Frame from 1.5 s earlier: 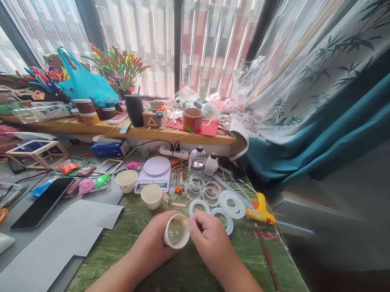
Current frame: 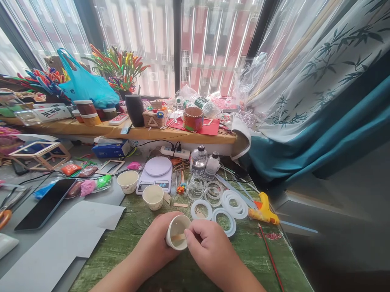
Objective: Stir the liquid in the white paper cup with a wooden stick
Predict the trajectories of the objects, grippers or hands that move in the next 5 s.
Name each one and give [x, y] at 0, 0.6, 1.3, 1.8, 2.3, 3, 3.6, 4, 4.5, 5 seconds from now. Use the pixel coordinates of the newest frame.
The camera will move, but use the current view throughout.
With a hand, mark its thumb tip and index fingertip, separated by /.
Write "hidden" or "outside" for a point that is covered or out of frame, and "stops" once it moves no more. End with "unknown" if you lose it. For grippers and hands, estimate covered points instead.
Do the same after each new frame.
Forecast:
white paper cup: [179, 232] [180, 233] [180, 235] [182, 243] [185, 253] [174, 230] [177, 229] stops
wooden stir stick: [180, 237] [183, 222] [183, 235] [183, 222] [195, 249] [173, 239] [179, 225] [179, 226] [180, 230] [181, 234]
right hand: [189, 227]/[199, 243] [193, 218]/[200, 235] [190, 226]/[198, 240] [192, 221]/[197, 235] [202, 249]/[210, 267] [183, 238]/[190, 259] [187, 228]/[194, 246] [186, 233]/[193, 248] stops

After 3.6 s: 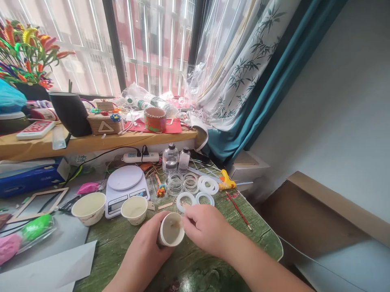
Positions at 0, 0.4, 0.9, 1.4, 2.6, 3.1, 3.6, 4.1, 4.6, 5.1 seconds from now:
wooden stir stick: [176, 222] [175, 224] [177, 227] [180, 229] [178, 232] [181, 223] [179, 229] [180, 218] [179, 217] [182, 196]
left hand: [166, 240]/[172, 216] [165, 240]/[176, 214] [166, 240]/[177, 216] [166, 242]/[177, 217] [169, 242]/[178, 217] [169, 242]/[177, 217] [169, 241]/[178, 218] [168, 241]/[177, 217] [169, 235]/[171, 212] [170, 231]/[168, 210]
right hand: [183, 221]/[195, 230] [183, 226]/[194, 233] [185, 223]/[196, 231] [184, 225]/[196, 233] [185, 223]/[196, 231] [184, 223]/[194, 231] [186, 225]/[197, 234] [189, 217]/[196, 226] [190, 209]/[194, 219] [197, 187]/[201, 199]

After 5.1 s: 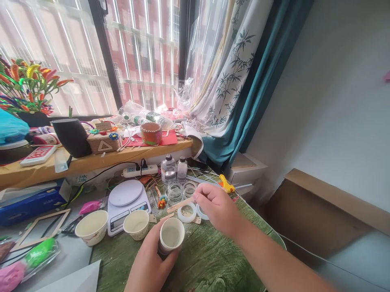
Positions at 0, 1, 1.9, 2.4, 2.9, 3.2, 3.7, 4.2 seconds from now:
wooden stir stick: [180, 204] [176, 226] [180, 206] [181, 201] [177, 237] [180, 220] [184, 201] [181, 233]
right hand: [194, 195]/[199, 205] [187, 218]/[196, 225] [192, 196]/[197, 206] [191, 190]/[199, 201] [185, 226]/[194, 233] [190, 209]/[196, 219] [198, 190]/[205, 201] [186, 230]/[195, 236]

